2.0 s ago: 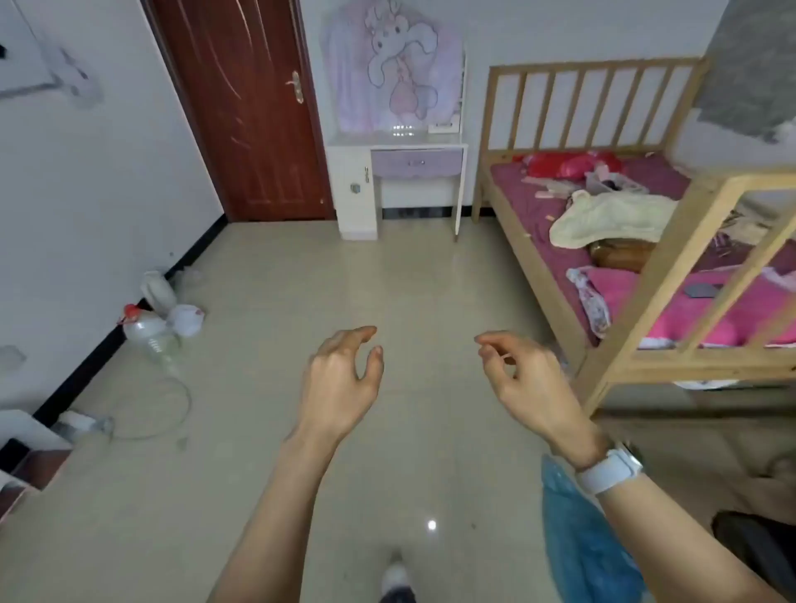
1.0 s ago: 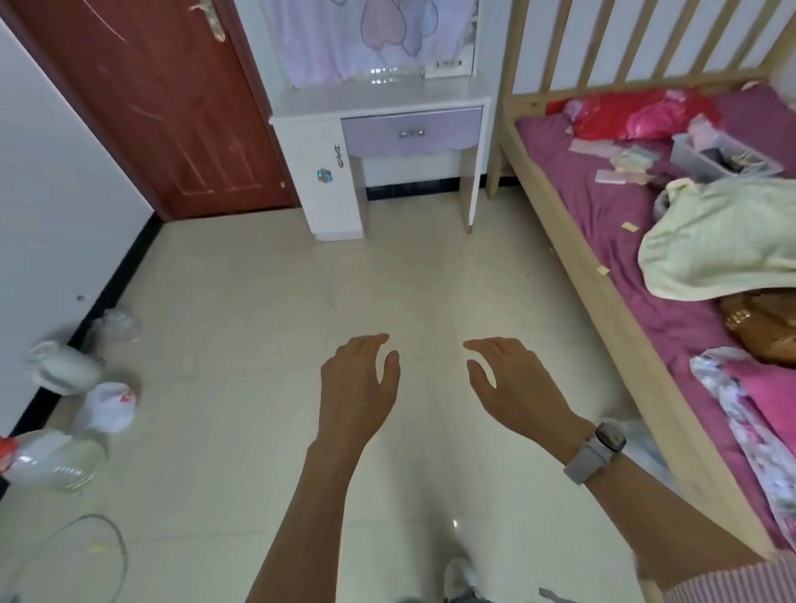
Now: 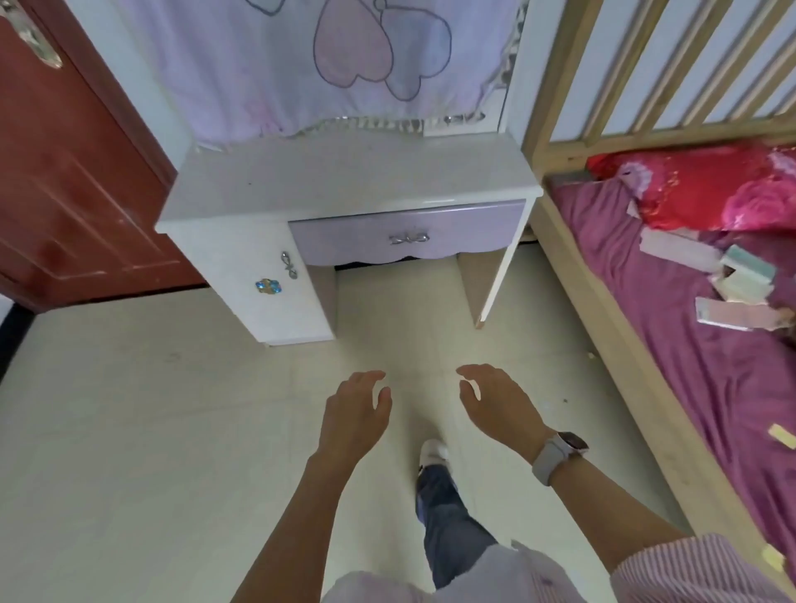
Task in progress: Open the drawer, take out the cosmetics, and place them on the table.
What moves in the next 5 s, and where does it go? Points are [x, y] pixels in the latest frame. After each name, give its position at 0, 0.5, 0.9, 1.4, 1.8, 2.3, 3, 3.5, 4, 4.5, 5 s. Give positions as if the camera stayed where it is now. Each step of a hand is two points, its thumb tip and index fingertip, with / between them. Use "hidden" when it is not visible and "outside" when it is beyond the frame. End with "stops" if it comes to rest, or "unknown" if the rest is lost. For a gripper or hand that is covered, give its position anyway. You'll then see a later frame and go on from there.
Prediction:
lilac-fronted drawer: [408, 235] [408, 235] [415, 235] [420, 255] [415, 247] [416, 256] [422, 282] [419, 300] stops
dark foundation bottle with square black cap: hidden hidden hidden hidden [398, 238] [398, 238] [398, 238] [398, 238] [414, 278] [413, 275] [364, 225]
yellow-handled makeup brush: hidden hidden hidden hidden hidden hidden [393, 264] [393, 264] [402, 279] [401, 278] [339, 238]
peach contour palette: hidden hidden hidden hidden hidden hidden [439, 236] [439, 236] [429, 226] [418, 216] [406, 204]
nine-pan eyeshadow palette: hidden hidden hidden hidden hidden hidden [429, 252] [429, 252] [431, 254] [429, 244] [391, 185]
small reddish eyeshadow palette: hidden hidden hidden hidden hidden hidden [436, 250] [434, 254] [436, 258] [439, 246] [408, 188]
left hand: [386, 386]/[384, 369] [361, 254]/[356, 246] [361, 217]/[358, 206] [359, 217]/[357, 200] [367, 230]/[362, 222] [374, 248]/[366, 248] [379, 291]/[374, 283] [393, 262]/[381, 255] [406, 281]/[395, 271] [408, 277]/[401, 272] [362, 222]/[360, 230]
right hand: [462, 381]/[456, 365] [416, 252]/[410, 247] [404, 240]/[399, 236] [404, 270]/[405, 262] [407, 233]/[405, 239] [434, 235]/[440, 236] [445, 283]/[449, 271] [438, 250]/[437, 246] [431, 262]/[436, 247] [436, 249]/[432, 238] [399, 193]/[398, 177]

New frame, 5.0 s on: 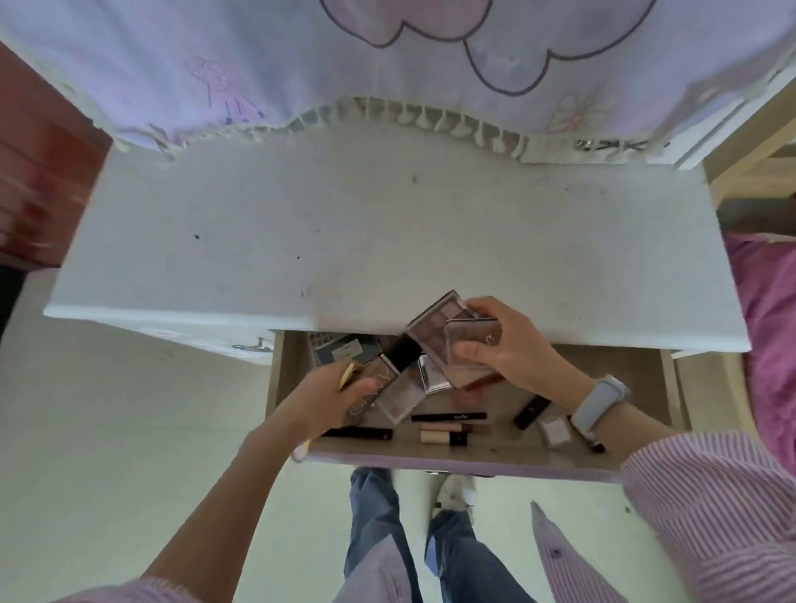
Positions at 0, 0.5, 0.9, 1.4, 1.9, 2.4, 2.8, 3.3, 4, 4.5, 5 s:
dark foundation bottle with square black cap: [379, 372] [230, 206] [243, 161] [251, 163] [252, 157] [247, 148] [244, 157] stops
yellow-handled makeup brush: [330, 400] [216, 268] [233, 224] [228, 223] [224, 236] [227, 223] [229, 212] stops
pale pink cosmetic tube: hidden [204, 273] [212, 226] [211, 213] [212, 157] [213, 165] [215, 177] stops
peach contour palette: [463, 367] [301, 228] [273, 179] [283, 169] stops
nine-pan eyeshadow palette: [438, 326] [298, 179] [266, 135] [331, 156] [339, 165] stops
small reddish eyeshadow palette: [473, 341] [313, 199] [283, 147] [347, 154] [377, 163] stops
beige foundation bottle with round black cap: [388, 374] [388, 374] [388, 374] [388, 374] [388, 374] [388, 374] [388, 374] [393, 369] [404, 416] [397, 413] [399, 402]
clear pastel palette: [400, 395] [400, 395] [400, 395] [400, 395] [400, 395] [400, 395] [400, 395] [400, 395] [416, 397] [407, 408] [398, 420]
square silver compact: [434, 374] [434, 374] [434, 374] [434, 374] [434, 374] [434, 374] [434, 374] [431, 369] [466, 403] [460, 412] [461, 404]
pink blush compact: hidden hidden hidden hidden hidden hidden hidden hidden [462, 379] [467, 350] [473, 317]
left hand: [373, 380]/[370, 383] [220, 198]/[230, 219] [213, 149]/[226, 171] [213, 130]/[212, 143] [241, 165]/[236, 140] [259, 180]/[253, 153] [334, 295]/[338, 281] [385, 381]/[381, 352] [395, 412]/[416, 391] [368, 418]/[392, 393] [401, 414]/[394, 382]
right hand: [452, 346]/[455, 309] [297, 185]/[315, 176] [268, 135]/[283, 134] [338, 138]/[351, 145] [385, 147]/[393, 157] [392, 160]/[404, 154] [409, 280]/[399, 273] [437, 377]/[439, 341] [468, 405]/[469, 387] [459, 406]/[465, 389] [463, 398]/[452, 375]

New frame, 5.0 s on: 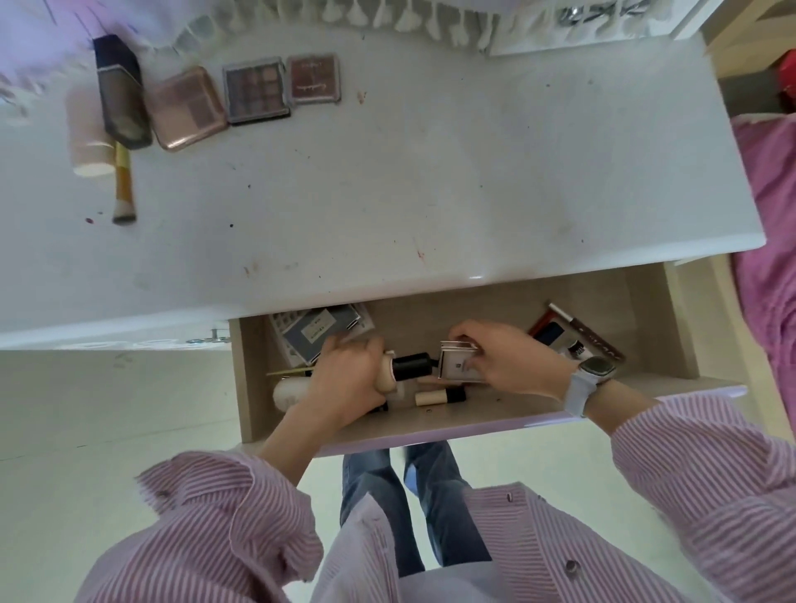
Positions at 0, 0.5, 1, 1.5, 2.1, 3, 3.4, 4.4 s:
beige foundation bottle with round black cap: [391, 370] [320, 203] [373, 72] [415, 77] stops
clear pastel palette: [393, 390] [364, 242] [390, 120] [361, 112] [367, 104] stops
square silver compact: [460, 362] [458, 168] [439, 74] [506, 86] [522, 92] stops
pink blush compact: [461, 262] [466, 210] [432, 111] [461, 101] [468, 98] stops
slim peach makeup stick: [435, 380] [435, 380] [435, 380] [435, 380] [435, 380] [465, 383] [459, 384] [419, 139]
black eyeliner pen: [441, 373] [441, 373] [441, 373] [441, 373] [441, 373] [465, 374] [459, 373] [426, 147]
cream concealer tube with black cap: [440, 397] [440, 397] [440, 397] [440, 397] [440, 397] [449, 395] [449, 397] [445, 189]
red makeup pencil: [541, 323] [541, 323] [541, 323] [541, 323] [541, 323] [501, 358] [498, 358] [495, 169]
navy lipstick: [547, 334] [547, 334] [547, 334] [547, 334] [547, 334] [525, 360] [521, 354] [504, 155]
left hand: [395, 385]/[381, 351] [356, 187]/[323, 181] [390, 61]/[350, 48] [350, 97]/[338, 63] [386, 141]/[375, 111] [449, 388]/[445, 358] [451, 391]/[440, 376] [421, 162]/[411, 174]
right hand: [463, 355]/[445, 331] [469, 157]/[470, 141] [451, 58]/[461, 50] [530, 67]/[517, 69] [561, 100]/[574, 77] [547, 353]/[550, 364] [558, 379]/[550, 361] [496, 173]/[512, 174]

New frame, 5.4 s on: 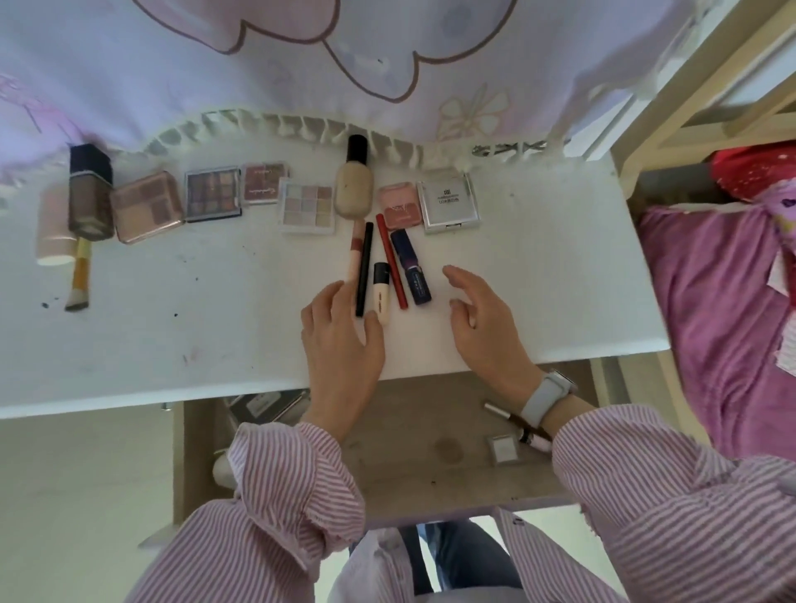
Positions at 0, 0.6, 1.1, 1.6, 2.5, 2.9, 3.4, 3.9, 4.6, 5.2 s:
small clear square case: [504, 449] [498, 444] [445, 455] [446, 456] [282, 345] [271, 279] stops
brown pencil with silver cap: [512, 418] [502, 413] [460, 439] [478, 442] [353, 304] [301, 263] [296, 266] [303, 280] stops
small black-and-white tube: [537, 440] hidden hidden [495, 460] [344, 317] [296, 280] [291, 303] stops
white oval bottle: [225, 470] [225, 470] [225, 470] [225, 470] [225, 470] [232, 471] [240, 473] [247, 474] [260, 467] [132, 427]
slim silver pen: [279, 459] [279, 459] [279, 459] [279, 459] [279, 459] [279, 459] [279, 459] [279, 459] [260, 447] [236, 432]
small black-and-white tube: [274, 446] [274, 446] [274, 446] [274, 446] [274, 446] [274, 446] [274, 446] [274, 446] [270, 433] [265, 417]
thin yellow brush: [262, 441] [262, 441] [262, 441] [262, 441] [262, 441] [262, 441] [262, 441] [262, 441] [259, 415] [256, 386]
left hand: [370, 307]/[353, 278] [441, 464]/[437, 419] [423, 458]/[426, 423] [435, 451]/[439, 424] [283, 341]/[289, 334] [257, 274]/[250, 260] [254, 284]/[244, 260] [235, 469]/[241, 435] [258, 486]/[254, 435] [127, 428]/[158, 395]
right hand: [452, 296]/[441, 262] [490, 453]/[508, 411] [482, 450]/[484, 439] [494, 454]/[495, 450] [350, 327]/[347, 331] [304, 283]/[314, 279] [298, 297]/[307, 271] [302, 457]/[295, 443] [300, 455]/[280, 430] [267, 431]/[260, 421]

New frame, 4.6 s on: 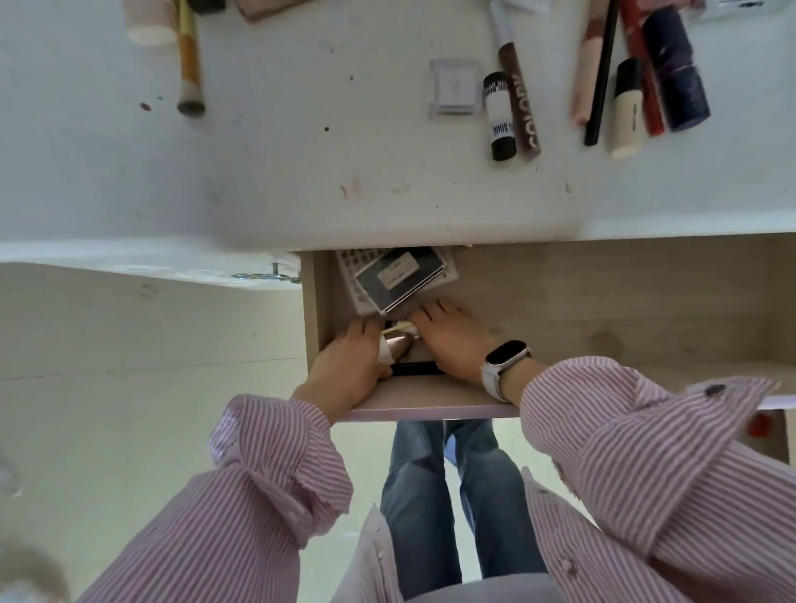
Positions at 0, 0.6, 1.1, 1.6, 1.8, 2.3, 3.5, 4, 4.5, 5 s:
white oval bottle: [388, 347] [315, 261] [319, 85] [327, 49] stops
slim silver pen: [421, 316] [429, 286] [371, 84] [385, 68] stops
small black-and-white tube: [431, 302] [464, 270] [395, 68] [412, 55] stops
thin yellow brush: [427, 278] [456, 226] [412, 37] [426, 51] stops
dark grey labelled case: [399, 275] [399, 275] [399, 275] [399, 275] [399, 275] [399, 275] [433, 336] [416, 353] [224, 201] [244, 105]
false eyelash tray: [363, 266] [363, 266] [363, 266] [363, 266] [363, 266] [363, 266] [438, 302] [423, 323] [241, 212] [246, 108]
pair of thin black pencils: [415, 369] [415, 369] [415, 369] [415, 369] [415, 369] [405, 374] [482, 366] [507, 316] [358, 135] [322, 95]
left hand: [390, 366]/[380, 313] [320, 257]/[338, 225] [330, 68]/[288, 52] [317, 100]/[296, 64] [366, 268]/[373, 256] [362, 331]/[366, 302] [416, 348]/[398, 282] [406, 354]/[402, 309] [195, 194]/[194, 198] [195, 88]/[177, 78]
right hand: [435, 338]/[408, 309] [465, 288]/[457, 275] [389, 78]/[408, 108] [392, 111]/[388, 86] [407, 298]/[397, 294] [434, 366]/[426, 362] [514, 363]/[502, 365] [514, 331]/[498, 338] [353, 143]/[343, 147] [319, 126]/[336, 142]

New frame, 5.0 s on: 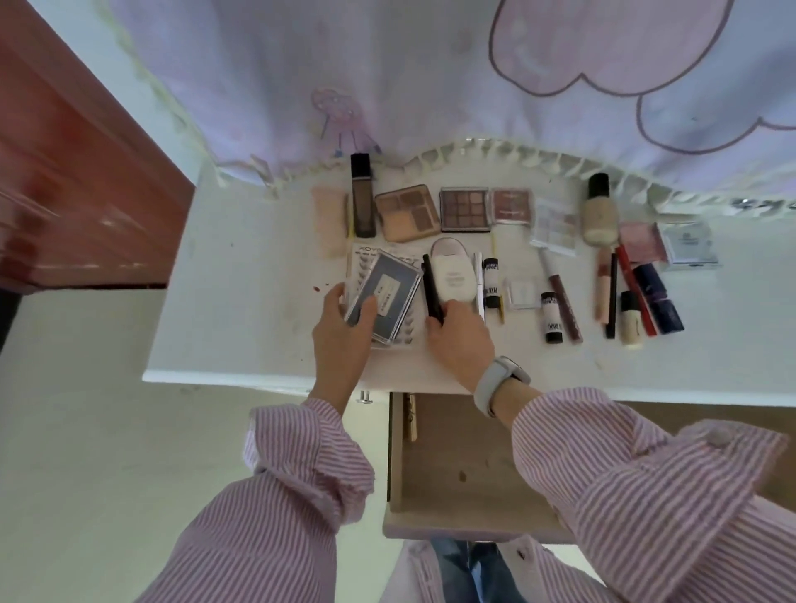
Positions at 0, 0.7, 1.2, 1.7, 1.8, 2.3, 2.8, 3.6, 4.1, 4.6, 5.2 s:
lilac-fronted drawer: [522, 466] [522, 466] [522, 466] [522, 466] [522, 466] [522, 466] [522, 466] [522, 466] [522, 466] [522, 466] [619, 470]
white oval bottle: [453, 271] [453, 271] [477, 258] stops
dark grey labelled case: [384, 296] [377, 291] [309, 289] stops
pair of thin black pencils: [432, 291] [439, 291] [449, 279] [440, 295] stops
gold tweezers: [412, 418] [412, 418] [412, 418] [412, 418] [412, 418] [412, 418] [412, 413] [521, 467] [764, 327] [698, 311] [698, 311]
left hand: [368, 293]/[349, 280] [388, 320]/[345, 283] [330, 304]/[298, 288] [369, 361]/[339, 332] [399, 412]/[379, 376] [442, 524]/[417, 487] [416, 525]/[408, 486] [475, 490]/[466, 456] [629, 410]/[619, 364] [630, 426]/[607, 378] [605, 524]/[577, 513]
right hand: [433, 313]/[438, 320] [443, 314]/[443, 290] [456, 299]/[451, 269] [468, 366]/[453, 347] [481, 416]/[464, 398] [505, 493]/[497, 474] [412, 439]/[413, 430] [554, 451]/[562, 455] [768, 348]/[775, 345] [730, 374]/[726, 346] [693, 537]/[689, 525]

